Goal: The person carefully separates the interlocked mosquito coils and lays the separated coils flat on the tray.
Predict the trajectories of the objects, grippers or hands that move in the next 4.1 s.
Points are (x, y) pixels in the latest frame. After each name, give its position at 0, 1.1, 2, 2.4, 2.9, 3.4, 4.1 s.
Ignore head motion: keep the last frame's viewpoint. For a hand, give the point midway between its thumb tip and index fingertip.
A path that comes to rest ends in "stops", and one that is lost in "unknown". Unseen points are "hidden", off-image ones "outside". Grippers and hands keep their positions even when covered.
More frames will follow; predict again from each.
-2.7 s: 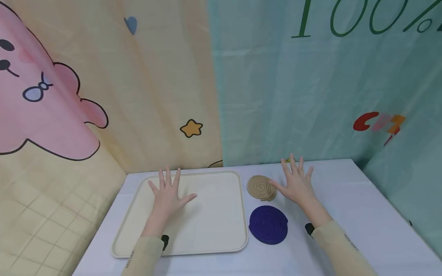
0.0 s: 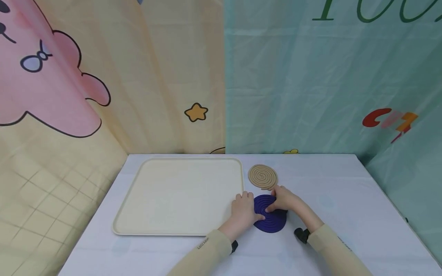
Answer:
purple mosquito coil: (269, 214) (263, 201) (246, 193) (239, 194) (233, 189) (237, 203) (230, 197)
purple mosquito coil: (269, 214) (263, 201) (247, 193) (240, 194) (233, 189) (238, 203) (231, 197)
left hand: (257, 210) (254, 199) (239, 188) (232, 191) (229, 186) (235, 196) (226, 190)
right hand: (269, 205) (263, 191) (249, 189) (244, 189) (237, 189) (243, 186) (245, 189)

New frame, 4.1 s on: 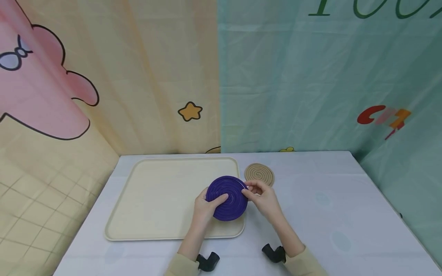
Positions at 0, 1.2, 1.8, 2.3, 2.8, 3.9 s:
purple mosquito coil: (227, 198) (228, 203) (234, 211) (227, 198) (232, 208) (235, 210)
purple mosquito coil: (228, 198) (229, 203) (236, 211) (229, 198) (235, 208) (237, 209)
left hand: (222, 191) (225, 193) (233, 203) (224, 193) (232, 201) (234, 201)

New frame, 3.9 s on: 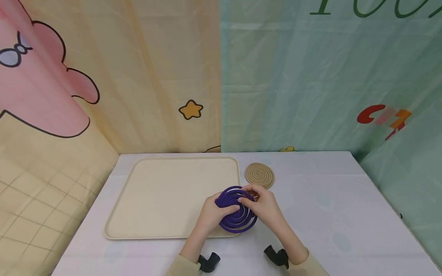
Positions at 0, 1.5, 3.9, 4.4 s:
purple mosquito coil: (235, 209) (235, 207) (228, 199) (231, 201)
purple mosquito coil: (238, 209) (237, 208) (234, 200) (235, 202)

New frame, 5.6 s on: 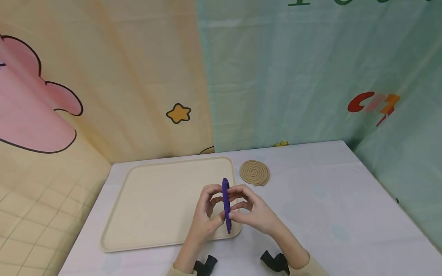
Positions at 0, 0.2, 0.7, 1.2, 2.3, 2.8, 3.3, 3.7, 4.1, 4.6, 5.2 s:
purple mosquito coil: hidden (229, 207) (228, 207) (228, 207) (225, 210) (224, 213) (229, 207) (226, 203) (232, 209) (232, 215) (236, 199)
purple mosquito coil: hidden (229, 207) (228, 207) (229, 207) (226, 210) (226, 213) (230, 207) (227, 203) (234, 208) (234, 215) (238, 197)

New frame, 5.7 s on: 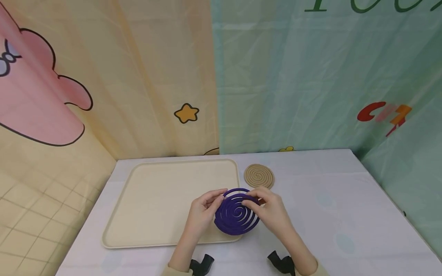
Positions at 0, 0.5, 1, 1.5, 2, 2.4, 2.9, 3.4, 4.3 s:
purple mosquito coil: (236, 212) (240, 205) (237, 218) (230, 210) (227, 213) (231, 206) (222, 196) (228, 215) (228, 217)
purple mosquito coil: (238, 211) (241, 204) (239, 217) (235, 211) (238, 220) (238, 205) (242, 202) (252, 206) (256, 216)
left hand: (224, 196) (223, 197) (230, 211) (225, 206) (231, 211) (228, 200) (221, 196) (227, 206) (228, 206)
right hand: (243, 202) (248, 196) (243, 205) (243, 208) (244, 210) (248, 187) (241, 199) (249, 200) (253, 200)

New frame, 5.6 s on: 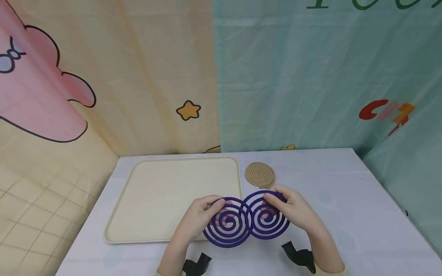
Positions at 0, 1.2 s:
purple mosquito coil: (227, 222) (210, 192)
purple mosquito coil: (265, 215) (257, 193)
left hand: (227, 204) (192, 182)
right hand: (265, 201) (267, 181)

